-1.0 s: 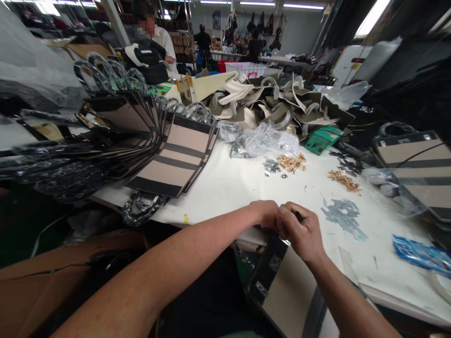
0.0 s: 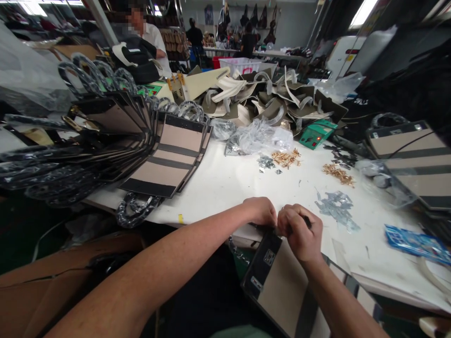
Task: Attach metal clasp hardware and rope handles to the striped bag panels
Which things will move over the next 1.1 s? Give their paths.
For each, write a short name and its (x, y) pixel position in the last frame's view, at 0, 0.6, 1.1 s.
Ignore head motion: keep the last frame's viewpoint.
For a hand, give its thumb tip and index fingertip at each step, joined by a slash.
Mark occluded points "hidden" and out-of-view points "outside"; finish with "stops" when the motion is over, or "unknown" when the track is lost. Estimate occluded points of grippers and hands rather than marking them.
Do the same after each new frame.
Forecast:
striped bag panel with handles: (309, 296) (310, 300) (325, 289)
hand tool with wrapped handle: (296, 223) (300, 233) (308, 234)
right hand: (292, 210)/(295, 231) (303, 216)/(305, 239) (297, 221)/(299, 236)

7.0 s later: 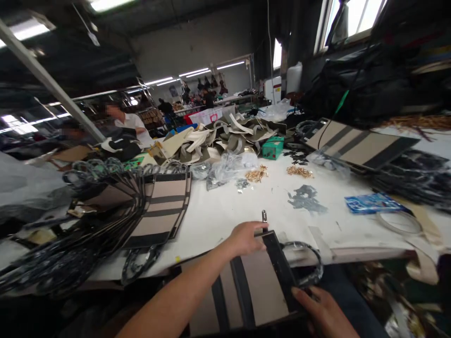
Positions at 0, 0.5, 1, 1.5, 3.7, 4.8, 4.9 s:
hand tool with wrapped handle: (316, 305) (317, 310) (288, 256) (287, 255) hidden (277, 232) (278, 230)
left hand: (266, 252)/(269, 228) (265, 247)/(266, 243) (268, 262)/(265, 239) (268, 260)/(264, 237) unknown
right hand: (294, 288)/(298, 309) (296, 286)/(299, 308) (280, 254)/(272, 238) (277, 255)/(270, 235) unknown

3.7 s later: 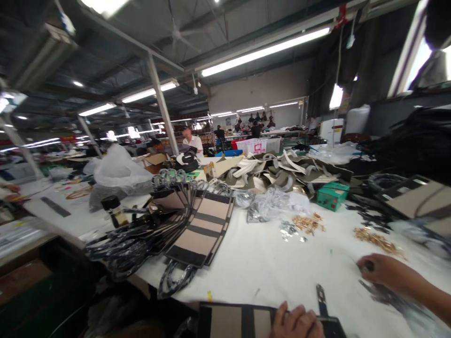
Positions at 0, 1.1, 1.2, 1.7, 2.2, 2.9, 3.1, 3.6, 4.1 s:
striped bag panel with handles: hidden outside outside outside outside (259, 328) (255, 318) outside outside
hand tool with wrapped handle: hidden (345, 320) (346, 318) (343, 322) (382, 324) (309, 237) (305, 232) outside outside

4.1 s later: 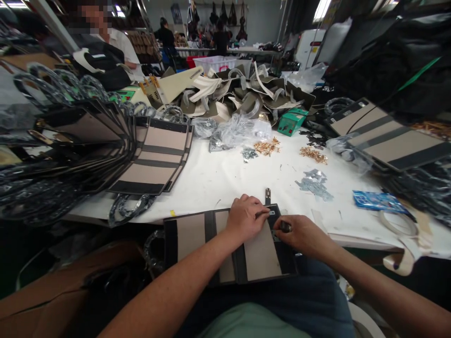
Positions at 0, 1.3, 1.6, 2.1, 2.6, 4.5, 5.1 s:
hand tool with wrapped handle: (286, 229) (290, 199) (289, 198) (275, 201) (282, 198) (271, 195) (285, 191)
left hand: (268, 214)/(269, 213) (267, 213)/(269, 211) (268, 213)/(270, 210) (265, 213)/(265, 203) (266, 213)/(258, 213) stops
right hand: (280, 231)/(276, 233) (306, 174)/(306, 188) (296, 175)/(300, 190) (269, 187)/(276, 204) (276, 186)/(281, 203) (263, 185)/(273, 202) (278, 182)/(284, 199)

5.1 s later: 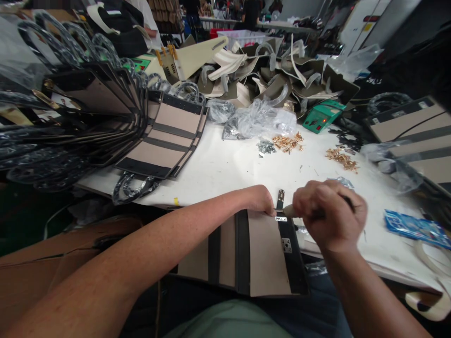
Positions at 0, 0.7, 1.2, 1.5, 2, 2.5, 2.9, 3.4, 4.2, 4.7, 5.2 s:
hand tool with wrapped handle: (314, 207) (318, 210) (299, 209) (301, 210) (306, 211) (353, 323) (305, 314) (303, 314) (306, 314) (306, 315) (360, 302)
left hand: (275, 219)/(270, 217) (276, 217)/(271, 215) (276, 218)/(273, 216) (276, 218)/(272, 215) (277, 218)/(272, 215) (275, 219)/(271, 215) (273, 216)/(274, 204) (274, 306)/(288, 257) (276, 305)/(289, 255) (273, 298)/(290, 255) (271, 294)/(289, 253)
right hand: (307, 194)/(310, 216) (313, 192)/(316, 214) (295, 189)/(302, 210) (299, 190)/(306, 211) (300, 192)/(302, 213) (326, 281)/(335, 316) (300, 268)/(299, 280) (298, 267)/(296, 279) (301, 267)/(300, 283) (300, 267)/(298, 281) (403, 275)/(394, 299)

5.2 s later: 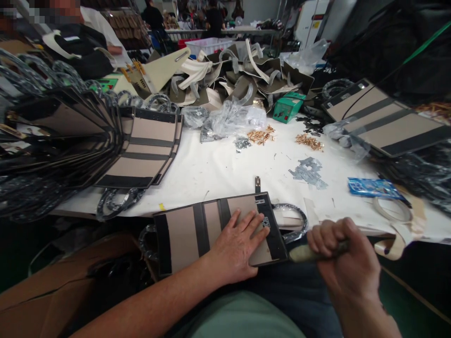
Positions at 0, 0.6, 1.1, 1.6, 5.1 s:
striped bag panel with handles: (214, 234) (215, 235) (213, 236) (214, 237) (299, 249)
hand tool with wrapped handle: (317, 251) (282, 211) (270, 219) (241, 233) (255, 213)
narrow metal backing plate: (260, 201) (260, 201) (260, 201) (260, 201) (251, 269)
square metal backing plate: (266, 223) (266, 223) (266, 223) hidden (257, 246)
left hand: (258, 269)/(269, 230) (261, 269)/(269, 229) (260, 270)/(262, 228) (259, 264)/(267, 231) (250, 255)/(253, 249)
right hand: (343, 220)/(341, 241) (302, 188)/(302, 204) (260, 206)/(266, 224) (226, 228)/(239, 241) (246, 220)/(250, 215)

